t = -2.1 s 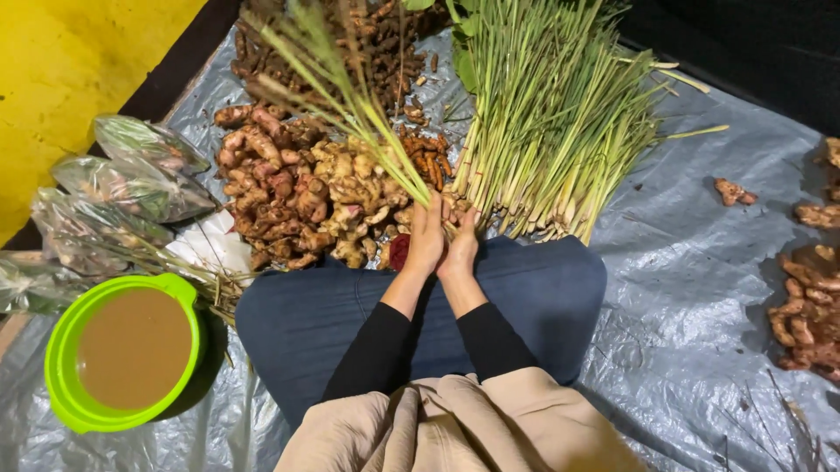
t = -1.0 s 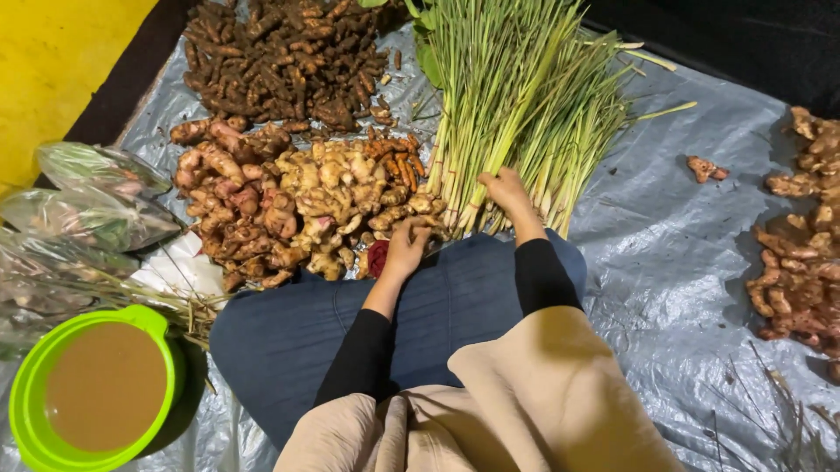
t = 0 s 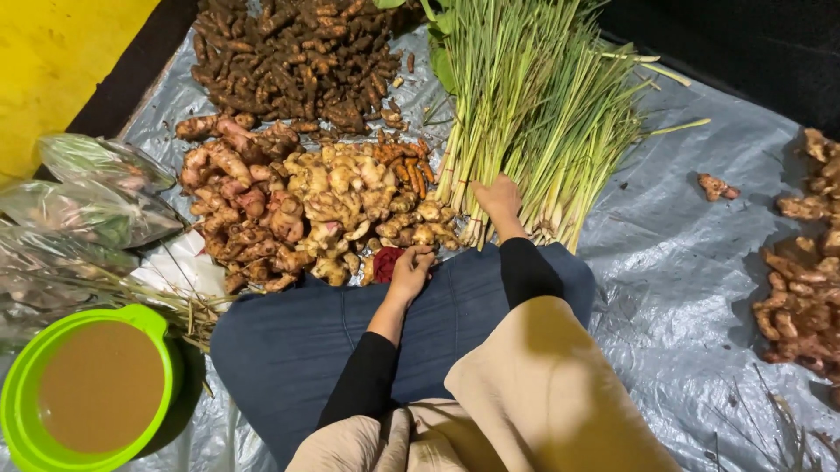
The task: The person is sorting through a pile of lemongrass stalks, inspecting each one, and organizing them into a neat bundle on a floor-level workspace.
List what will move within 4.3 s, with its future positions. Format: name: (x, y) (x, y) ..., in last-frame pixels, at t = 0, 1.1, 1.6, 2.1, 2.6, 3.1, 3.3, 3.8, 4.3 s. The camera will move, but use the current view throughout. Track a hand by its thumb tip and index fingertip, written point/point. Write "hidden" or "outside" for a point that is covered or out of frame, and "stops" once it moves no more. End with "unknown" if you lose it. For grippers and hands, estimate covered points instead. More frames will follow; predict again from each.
dark red cloth pouch: (385, 265) (385, 265) (388, 260) (393, 258) (403, 258) (326, 255) (320, 259) (352, 269) (341, 279)
left hand: (432, 255)/(431, 250) (433, 259)/(432, 255) (424, 255)/(426, 253) (416, 271)/(407, 268) (388, 261)/(378, 239) (317, 256)/(313, 256) (320, 274)/(313, 268) (328, 267)/(320, 279) (465, 220)/(453, 209)
right hand: (472, 182)/(497, 181) (500, 151)/(517, 137) (504, 185)/(504, 189) (505, 194)/(522, 196) (510, 189)/(515, 203) (512, 190)/(515, 197) (510, 190)/(513, 195) (503, 179)/(507, 181) (484, 201)/(494, 202)

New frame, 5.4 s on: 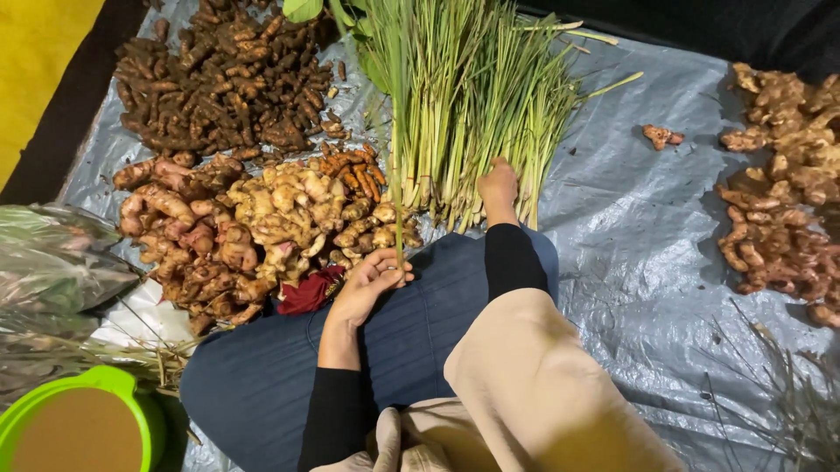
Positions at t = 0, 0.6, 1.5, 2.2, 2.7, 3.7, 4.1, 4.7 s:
broad-leaved lemongrass bundle: (398, 164) (403, 156) (450, 149) (424, 141) (383, 147) (404, 132) (396, 120) (359, 124)
left hand: (400, 274)/(401, 252) (404, 261)/(408, 244) (397, 241)/(400, 223) (407, 242)/(403, 224) (408, 246)/(405, 234) (423, 238)/(419, 221) (411, 229)/(406, 214) (384, 230)/(377, 211)
right hand: (488, 177)/(494, 162) (476, 187)/(502, 170) (422, 224)/(415, 207) (411, 216)/(418, 204) (504, 167)/(499, 163) (469, 191)/(482, 171) (438, 192)/(444, 186) (390, 231)/(389, 210)

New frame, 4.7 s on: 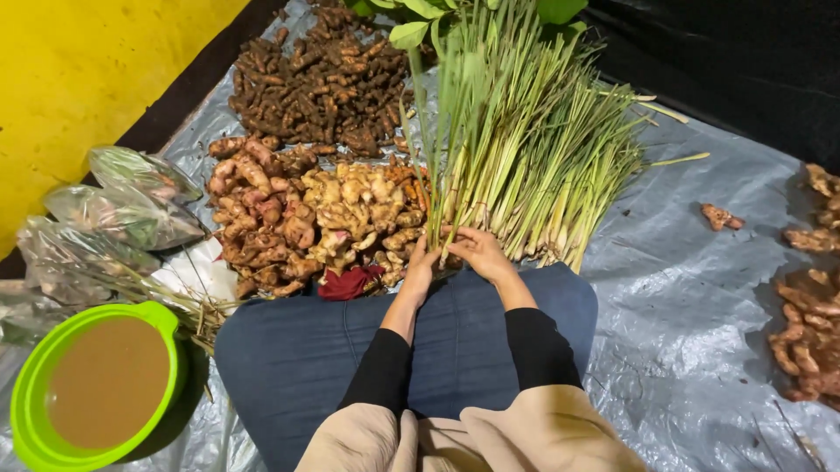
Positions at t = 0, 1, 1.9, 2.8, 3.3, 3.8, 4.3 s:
broad-leaved lemongrass bundle: (442, 147) (445, 148) (495, 178) (485, 178) (420, 154) (312, 147) (317, 156)
left hand: (440, 246)/(437, 228) (429, 241)/(442, 250) (461, 266)/(448, 246) (446, 269)/(443, 268) (386, 268)/(367, 240) (227, 236)/(228, 237) (215, 237)/(223, 236)
right hand: (446, 248)/(448, 229) (441, 252)/(439, 233) (440, 246)/(443, 239) (431, 253)/(432, 242) (384, 240)/(384, 232) (300, 235)/(308, 227) (307, 245)/(311, 239)

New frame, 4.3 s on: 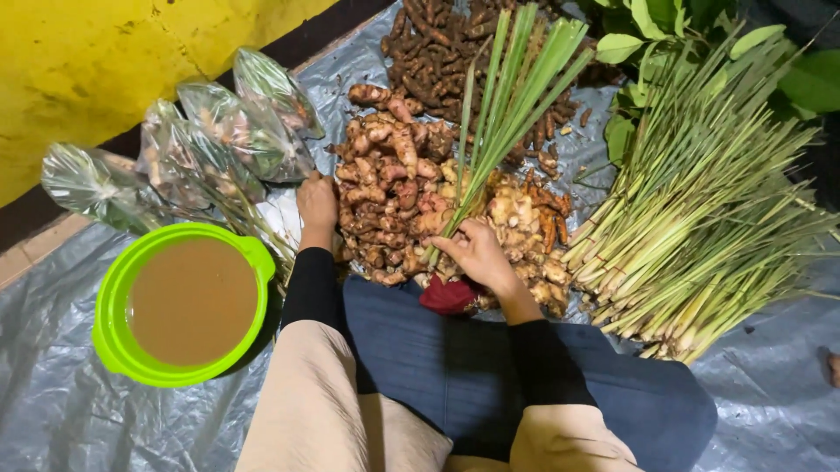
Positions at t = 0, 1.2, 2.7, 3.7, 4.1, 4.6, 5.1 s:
broad-leaved lemongrass bundle: (488, 157) (454, 334) (465, 386) (467, 376) (461, 358) (470, 357) (437, 311)
left hand: (326, 184)/(332, 184) (510, 260)/(510, 266) (545, 297)/(549, 305) (557, 321)/(556, 327) (531, 287)/(524, 286) (544, 280)/(543, 283) (552, 309)/(543, 297)
right hand: (438, 248)/(443, 242) (540, 295)/(523, 285) (576, 289)/(571, 297) (552, 304)/(557, 286) (569, 313)/(556, 323) (598, 284)/(568, 262) (561, 287)/(563, 268)

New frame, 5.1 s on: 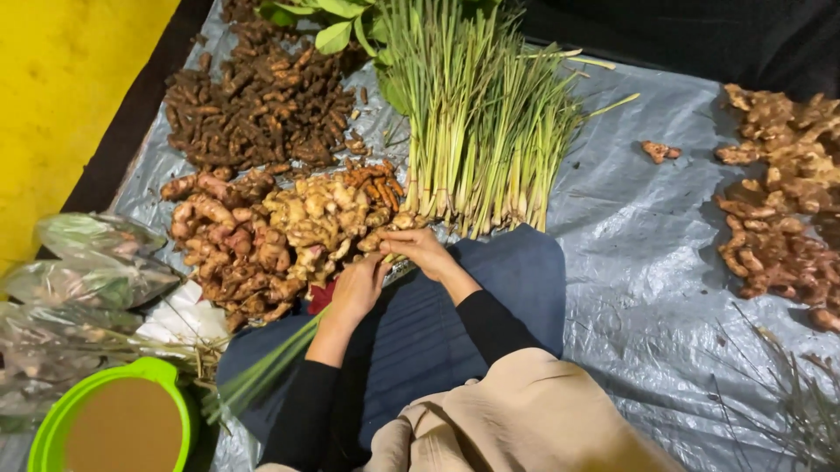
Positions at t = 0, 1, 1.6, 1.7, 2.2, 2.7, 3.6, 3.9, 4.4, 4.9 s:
broad-leaved lemongrass bundle: (312, 330) (410, 137) (433, 160) (429, 156) (439, 139) (454, 149) stops
left hand: (390, 266)/(383, 262) (413, 240)/(404, 231) (402, 248)/(400, 236) (400, 250)/(398, 238) (395, 260)/(392, 248) (393, 263)/(391, 251) (396, 260)/(393, 249) (398, 259)/(394, 248) stops
right hand: (383, 245)/(381, 231) (402, 241)/(400, 225) (405, 236)/(405, 222) (399, 241)/(401, 226) (418, 192)/(440, 167) (454, 174)/(459, 175) (459, 192)/(479, 181) (463, 191)/(485, 175) (470, 187)/(484, 179) (475, 164)/(481, 165)

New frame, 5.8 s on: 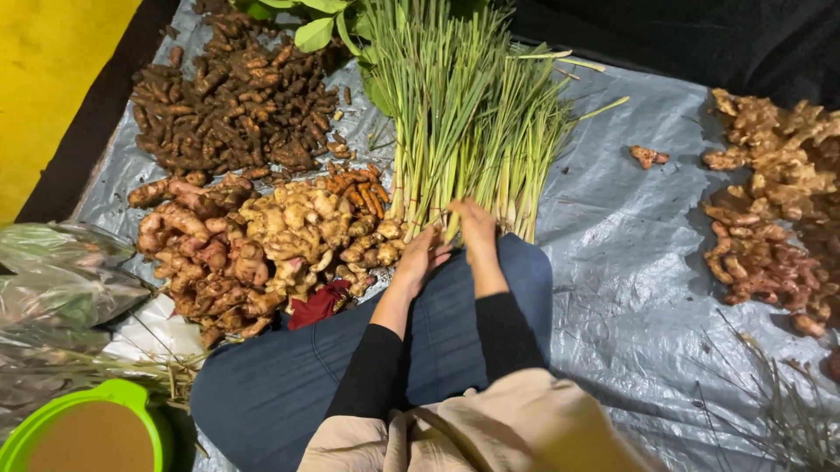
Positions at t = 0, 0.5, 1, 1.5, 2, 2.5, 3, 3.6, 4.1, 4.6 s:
thin lemongrass bundle: (466, 157) (458, 178) (446, 158) (445, 153) (432, 149) (430, 171) (366, 164) (328, 153) (355, 170) (356, 366)
left hand: (428, 226)/(436, 226) (431, 236)/(427, 227) (419, 236)/(421, 229) (412, 223)/(420, 220) (382, 224)/(390, 219) (386, 254)/(391, 242) (329, 267)/(332, 245) (342, 265)/(348, 247) (358, 288)/(358, 284) (335, 271)/(354, 279)
right hand: (450, 201)/(454, 202) (452, 213)/(440, 228) (451, 188)/(448, 193) (457, 193)/(447, 198) (454, 192)/(444, 193) (407, 221)/(408, 222) (381, 259)/(388, 224) (345, 268)/(343, 260) (336, 263)/(336, 260) (345, 275)/(325, 281)

